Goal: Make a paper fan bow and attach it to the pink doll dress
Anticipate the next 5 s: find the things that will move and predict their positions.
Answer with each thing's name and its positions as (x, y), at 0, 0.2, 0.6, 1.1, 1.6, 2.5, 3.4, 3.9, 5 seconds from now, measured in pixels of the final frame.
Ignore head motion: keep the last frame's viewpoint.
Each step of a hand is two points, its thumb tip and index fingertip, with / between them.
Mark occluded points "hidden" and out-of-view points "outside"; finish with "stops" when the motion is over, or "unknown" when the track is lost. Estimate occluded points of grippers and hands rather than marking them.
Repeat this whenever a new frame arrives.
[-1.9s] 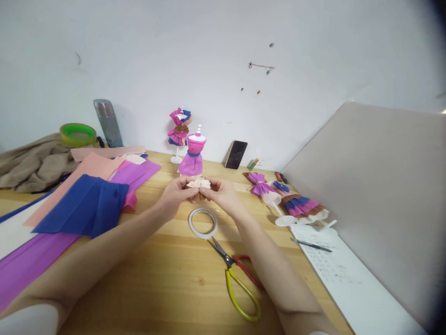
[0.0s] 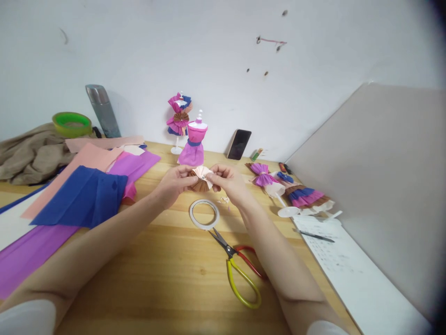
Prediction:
brown and cream paper fan bow: (201, 179) (200, 178) (199, 178) (199, 177) (198, 177) (196, 175) (197, 162) (192, 163) (192, 178)
left hand: (202, 179)/(203, 173) (199, 173)/(197, 173) (198, 175)/(198, 172) (201, 174)/(201, 172) (203, 177)/(203, 174) (196, 170)/(195, 171) (176, 156)/(178, 155) (193, 164)/(192, 172) (198, 178)/(193, 184)
right hand: (204, 175)/(210, 178) (202, 175)/(208, 178) (203, 174)/(209, 177) (203, 173)/(207, 177) (201, 175)/(206, 179) (200, 178)/(200, 172) (201, 164)/(204, 166) (192, 169)/(196, 172) (207, 198)/(210, 199)

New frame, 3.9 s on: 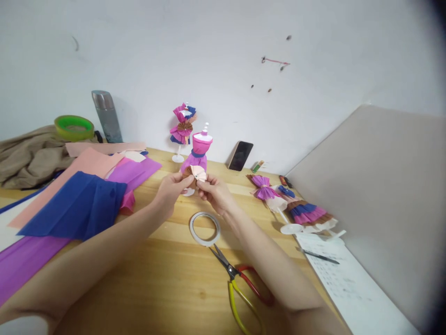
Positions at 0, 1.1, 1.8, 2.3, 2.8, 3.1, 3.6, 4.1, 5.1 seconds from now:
brown and cream paper fan bow: (197, 175) (196, 191) (184, 240) (189, 247) (184, 241) (183, 245) (186, 250) (187, 253) (187, 248)
scissors with yellow and red handles: (234, 275) (234, 275) (234, 275) (225, 285) (248, 264) (222, 251) (209, 256) (209, 257) (216, 259)
left hand: (198, 176)/(196, 184) (203, 192)/(196, 197) (194, 240)/(194, 245) (196, 249)/(197, 251) (192, 245)/(193, 246) (190, 249)/(191, 250) (193, 256)/(195, 255) (192, 258)/(197, 257) (194, 250)/(196, 254)
right hand: (196, 182)/(199, 184) (210, 213)/(213, 214) (249, 290)/(236, 277) (243, 307)/(225, 274) (253, 284)/(244, 266) (233, 282)/(219, 245) (207, 292)/(202, 250) (206, 291)/(201, 252) (210, 274)/(209, 251)

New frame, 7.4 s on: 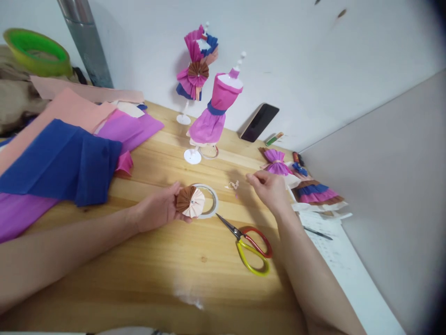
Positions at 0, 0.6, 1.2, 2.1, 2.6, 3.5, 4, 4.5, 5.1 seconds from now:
brown and cream paper fan bow: (190, 201) (194, 192) (197, 187) (216, 121) (209, 128) (209, 118) (212, 120) (208, 119) (207, 118)
left hand: (181, 182)/(196, 198) (190, 183)/(200, 186) (198, 194)/(194, 199) (213, 62)/(225, 72) (196, 56)/(211, 78) (218, 115)/(215, 84) (209, 125)/(216, 82) (212, 125)/(216, 85) (214, 125)/(217, 95)
right hand: (247, 176)/(248, 182) (199, 188)/(204, 198) (197, 192)/(201, 193) (223, 126)/(219, 127) (222, 132)/(222, 129) (216, 122)/(223, 124) (215, 124)/(224, 128) (220, 121)/(221, 125) (218, 114)/(222, 111)

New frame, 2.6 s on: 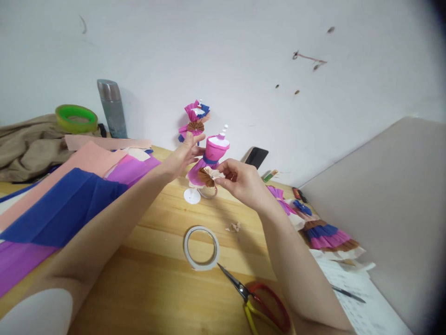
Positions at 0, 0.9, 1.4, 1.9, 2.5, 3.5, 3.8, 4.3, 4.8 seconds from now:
brown and cream paper fan bow: (207, 176) (207, 167) (209, 169) (206, 168) (205, 167) (207, 166) (207, 167) stops
left hand: (194, 128)/(208, 136) (213, 168)/(211, 141) (206, 174)/(211, 139) (209, 175)/(211, 141) (211, 173)/(213, 148) (211, 170)/(213, 149) (212, 170)/(215, 149) (209, 177)/(217, 155) (213, 170)/(211, 168)
right hand: (218, 179)/(218, 177) (212, 171)/(219, 171) (212, 173)/(220, 176) (216, 171)/(217, 174) (213, 165)/(217, 163) (209, 168)/(212, 158) (206, 168)/(209, 159) (208, 166)/(210, 160) (210, 168)/(211, 163)

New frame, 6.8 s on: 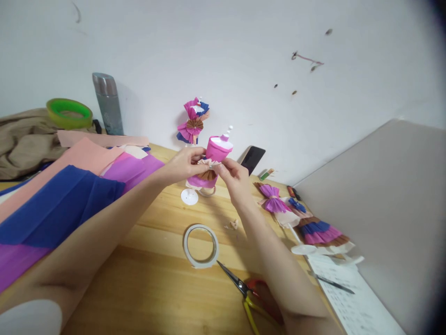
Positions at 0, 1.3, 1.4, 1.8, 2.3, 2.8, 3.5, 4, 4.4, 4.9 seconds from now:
left hand: (213, 169)/(212, 164) (218, 169)/(215, 166) (219, 169)/(215, 165) (217, 170)/(214, 163) (213, 171)/(212, 160) (214, 167)/(213, 164) (212, 168)/(220, 157) (193, 146)/(192, 146) (178, 94)/(162, 140) unknown
right hand: (214, 166)/(211, 161) (212, 176)/(210, 163) (211, 176)/(210, 163) (209, 170)/(211, 160) (209, 168)/(211, 158) (210, 170)/(213, 154) (208, 173)/(211, 157) (243, 181)/(241, 194) (233, 199)/(239, 224) (211, 234)/(217, 249)

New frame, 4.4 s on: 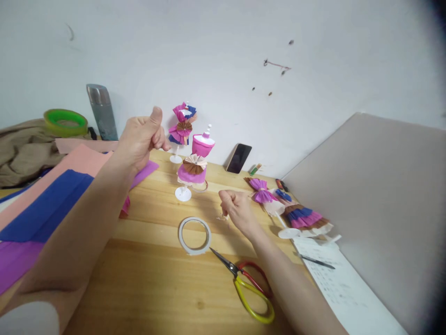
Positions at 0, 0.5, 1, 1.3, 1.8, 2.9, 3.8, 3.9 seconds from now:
folded blue crepe paper: (49, 205) (49, 205) (49, 205) (67, 210) (110, 210) (121, 233) (112, 200) (106, 195)
right hand: (219, 190)/(226, 211) (201, 221)/(208, 234) (193, 297)/(194, 302) (194, 303)/(199, 312) (186, 279)/(190, 281) (204, 265)/(212, 268) (217, 257)/(219, 253) (217, 257)/(219, 253)

